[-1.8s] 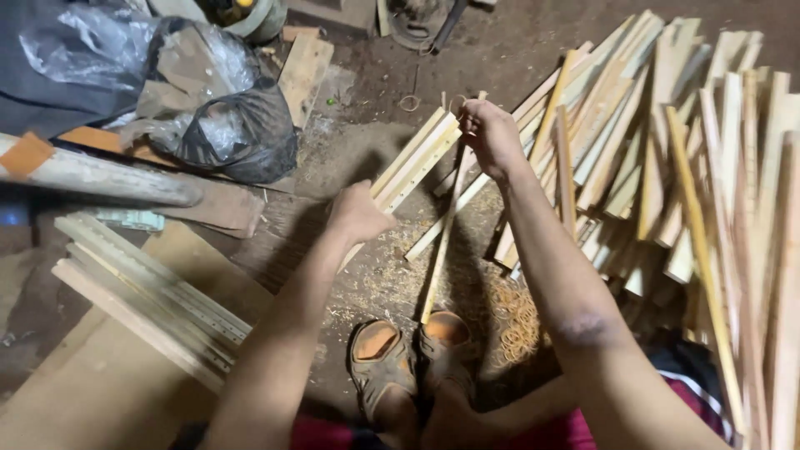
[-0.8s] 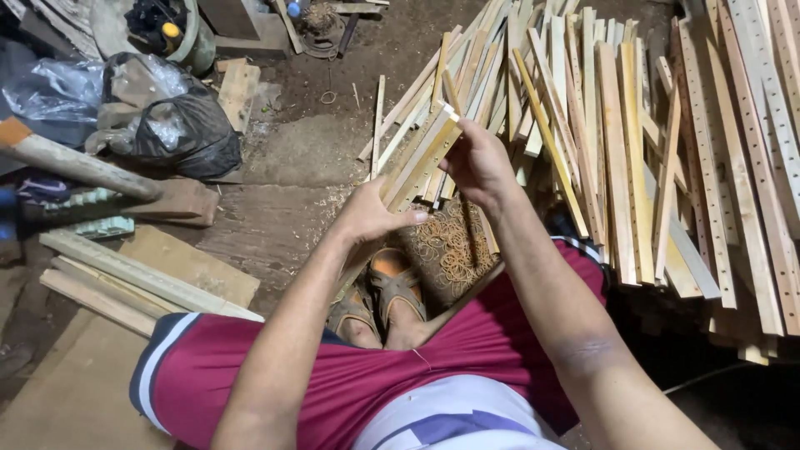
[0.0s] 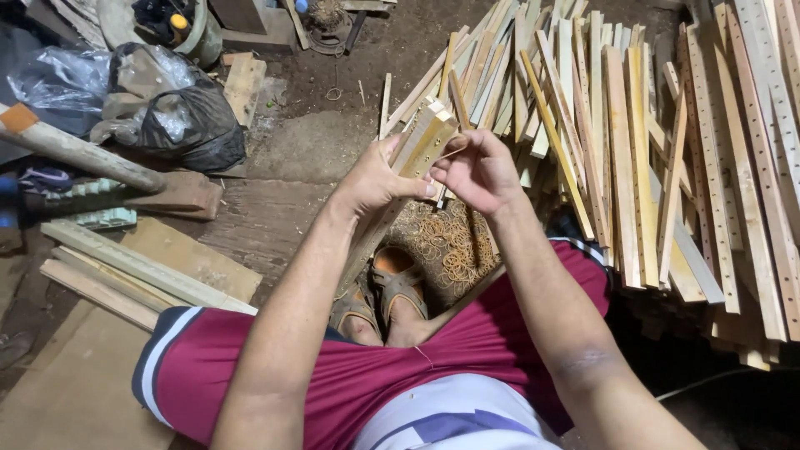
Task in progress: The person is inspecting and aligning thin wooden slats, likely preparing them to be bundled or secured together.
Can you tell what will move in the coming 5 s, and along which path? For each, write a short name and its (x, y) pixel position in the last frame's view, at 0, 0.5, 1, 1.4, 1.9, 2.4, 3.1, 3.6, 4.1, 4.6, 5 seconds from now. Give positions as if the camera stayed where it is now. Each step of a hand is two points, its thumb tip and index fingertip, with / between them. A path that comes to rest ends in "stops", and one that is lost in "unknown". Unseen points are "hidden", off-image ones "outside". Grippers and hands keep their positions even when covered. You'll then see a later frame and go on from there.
bundle of pale wooden slats: (394, 194) (397, 165) (338, 155) (231, 212) (136, 253) (86, 263) (157, 232) stops
pinkish drilled wooden slat: (459, 106) (459, 106) (459, 106) (459, 106) (459, 106) (459, 106) (459, 106) (463, 136) (441, 134) (384, 123) (390, 125)
yellow wooden slat: (448, 69) (448, 69) (448, 69) (448, 69) (448, 69) (448, 69) (448, 69) (448, 69) (448, 69) (440, 108) (437, 104)
orange rubber band: (452, 148) (405, 150) (286, 135) (198, 125) hidden hidden hidden hidden hidden hidden hidden
left hand: (436, 195)/(431, 148) (411, 136)/(427, 137) (325, 24)/(294, 31) (225, 137)/(250, 143) (239, 260)/(236, 269) (206, 275)/(211, 278) (341, 191)/(341, 183) (477, 183)/(467, 174) (451, 164)/(450, 181) (397, 148)/(394, 156) (394, 151)/(397, 158)
right hand: (464, 135)/(465, 142) (415, 188)/(390, 165) (358, 240)/(362, 206) (364, 292)/(363, 265) (249, 294)/(249, 277) (198, 292)/(197, 276) (345, 196)/(342, 180) (467, 206)/(484, 204) (456, 183)/(441, 190) (424, 166)/(436, 172) (428, 167)/(428, 169)

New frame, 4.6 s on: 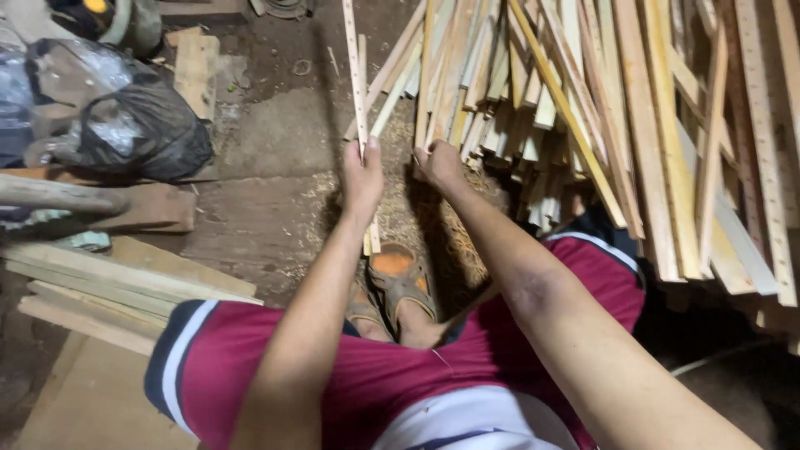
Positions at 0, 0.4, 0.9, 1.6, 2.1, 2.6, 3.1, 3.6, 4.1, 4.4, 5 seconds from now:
bundle of pink and yellow drilled slats: hidden hidden (355, 131) (333, 127) (334, 110) (345, 103) (351, 101) (353, 103) (355, 109) (333, 126) (304, 123)
yellow wooden slat: (424, 75) (418, 73) (353, 108) hidden hidden hidden hidden hidden hidden hidden hidden
tan drilled wooden slat: hidden hidden hidden (439, 93) (447, 57) (446, 51) (443, 49) (432, 50) (381, 102) (332, 110) hidden
left hand: (377, 142)/(375, 149) (374, 142)/(379, 148) (361, 134)/(364, 138) (361, 153)/(353, 153) (366, 156)/(359, 158) (370, 160)/(363, 160) (376, 157)/(370, 157) (373, 157)/(366, 157) (365, 142)/(374, 152) (364, 144)/(353, 152) (348, 134)/(336, 130)
right hand: (412, 148)/(426, 152) (417, 151)/(416, 153) (375, 207)/(374, 203) (433, 173)/(442, 175) (436, 151)/(438, 157) (439, 149)/(440, 153) (424, 158)/(439, 158) (423, 151)/(428, 152) (400, 213)/(399, 193) (365, 242)/(364, 221) (490, 89)/(510, 82)

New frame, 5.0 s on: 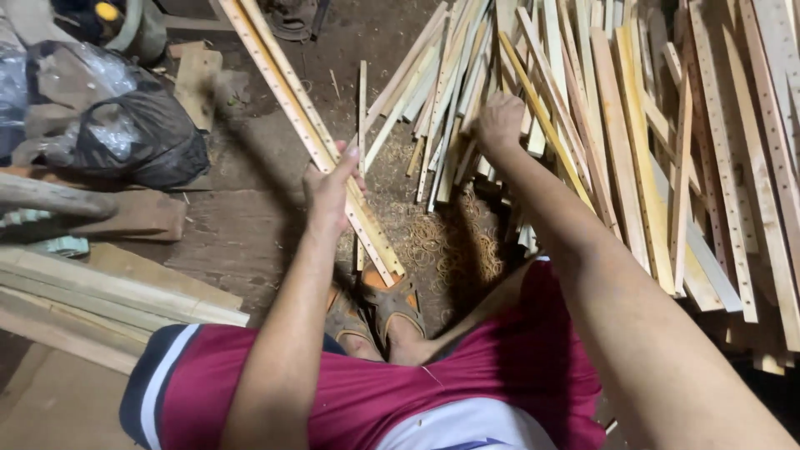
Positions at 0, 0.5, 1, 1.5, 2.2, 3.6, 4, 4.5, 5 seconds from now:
bundle of pink and yellow drilled slats: (312, 138) (341, 132) (353, 139) (351, 147) (327, 162) (303, 154) (305, 166) (312, 166) (311, 163)
light wooden slat: (495, 75) (490, 72) (438, 91) (398, 120) hidden hidden hidden hidden hidden
left hand: (356, 150)/(342, 146) (375, 157)/(360, 151) (384, 161)/(369, 156) (382, 159)/(368, 152) (353, 146)/(345, 146) (342, 147)/(321, 156) (339, 153)/(324, 160) (343, 163)/(330, 167) (349, 163)/(336, 166)
right hand: (483, 118)/(501, 113) (480, 145)/(485, 145) (459, 160)/(458, 160) (395, 189)/(389, 195) (379, 274)/(372, 256) (369, 257)/(372, 249) (451, 177)/(460, 183) (428, 197)/(430, 199) (430, 188)/(443, 178)

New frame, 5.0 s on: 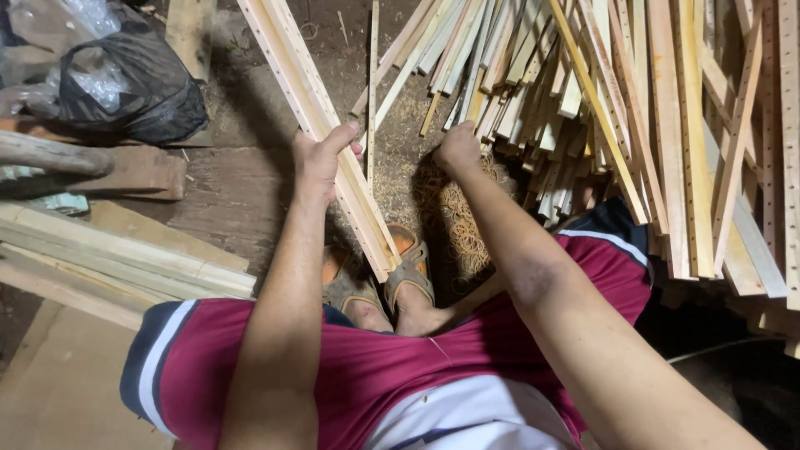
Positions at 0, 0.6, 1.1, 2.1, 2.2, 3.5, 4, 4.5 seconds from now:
bundle of pink and yellow drilled slats: (316, 125) (332, 130) (324, 116) (290, 133) (292, 126) (372, 150) (397, 153) (406, 167)
whitish drilled wooden slat: (472, 75) (290, 190) (277, 169) hidden hidden hidden hidden hidden
orange rubber band: hidden hidden hidden hidden hidden hidden (445, 142) (506, 112)
left hand: (358, 126)/(343, 129) (355, 124)/(348, 134) (369, 121)/(367, 137) (293, 95)/(283, 88) (309, 101)/(299, 99) (411, 182)/(396, 148) (427, 189)/(419, 120) (419, 216)/(409, 193)
right hand: (444, 152)/(459, 142) (411, 253)/(394, 225) (373, 240)/(387, 164) (436, 154)/(391, 172) (380, 205)/(388, 163) (454, 212)/(466, 208) (449, 144)/(450, 146) (537, 77)/(529, 81)

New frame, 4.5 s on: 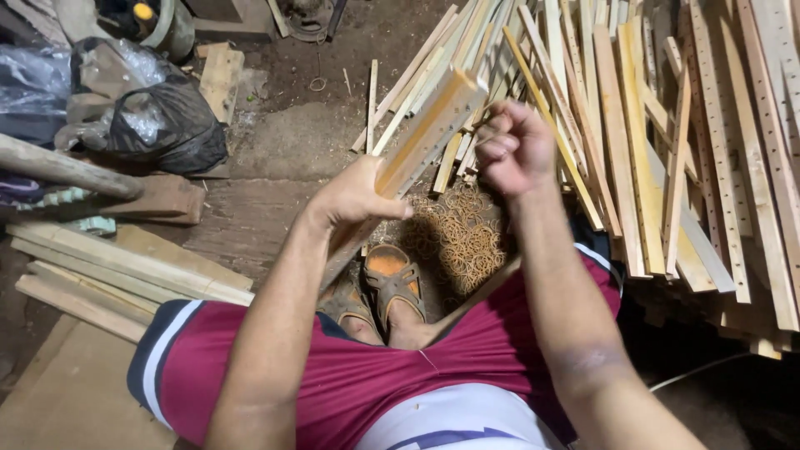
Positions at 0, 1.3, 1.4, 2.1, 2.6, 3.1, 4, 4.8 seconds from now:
bundle of pink and yellow drilled slats: (398, 175) (315, 147) (312, 142) (346, 136) (348, 140) (391, 164) (363, 180) (338, 133)
orange rubber band: hidden hidden hidden hidden (444, 208) (447, 190) (460, 103) (342, 84)
left hand: (409, 216)/(401, 198) (293, 83)/(211, 97) (306, 104)/(207, 78) (352, 169)/(352, 143) (373, 162)/(352, 142) (423, 187)/(415, 152) (402, 201)/(400, 173) (381, 129)/(372, 107)
right hand: (504, 103)/(497, 106) (393, 255)/(387, 229) (420, 230)/(406, 201) (438, 203)/(451, 196) (440, 214)/(448, 217) (422, 144)/(418, 146) (466, 89)/(452, 94) (357, 185)/(360, 129)

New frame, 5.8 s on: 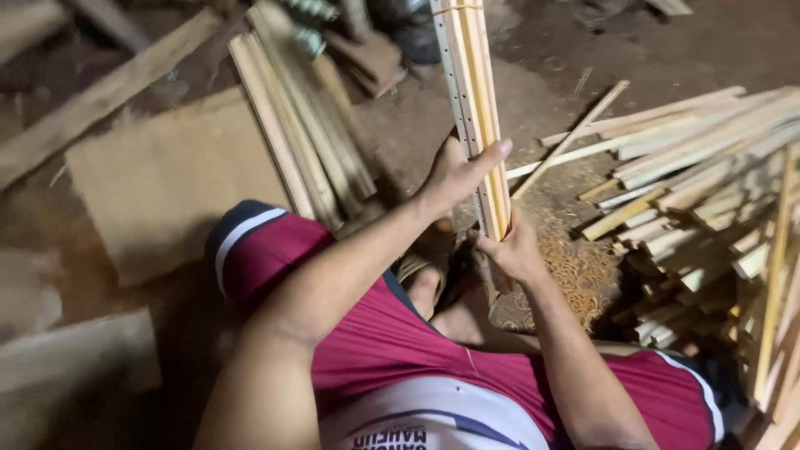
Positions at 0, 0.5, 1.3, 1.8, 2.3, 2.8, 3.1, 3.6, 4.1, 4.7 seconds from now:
bundle of pink and yellow drilled slats: (475, 112) (310, 108) (290, 97) stops
pale yellow wooden slat: (569, 140) (569, 140) (569, 140) (569, 140) (569, 140) (549, 125) (550, 116) (560, 103) (564, 92) (584, 110)
white drilled wooden slat: (594, 150) (594, 150) (594, 150) (594, 150) (594, 150) (594, 150) (594, 150) (594, 150) (595, 150) (626, 143)
left hand: (502, 125)/(488, 129) (359, 151)/(329, 151) (442, 125)/(469, 138) (585, 144)/(577, 144) (559, 150)/(547, 150) (542, 125)/(530, 123) (539, 128)/(527, 127) (536, 140)/(522, 141) (549, 132)/(534, 133) (551, 128)/(546, 149)
right hand: (467, 232)/(493, 216) (342, 204)/(353, 184) (432, 160)/(448, 122) (502, 213)/(508, 221) (523, 210)/(513, 216) (472, 168)/(474, 191) (460, 174)/(465, 190) (529, 186)/(521, 191) (506, 171)/(513, 183) (539, 189)/(539, 189)

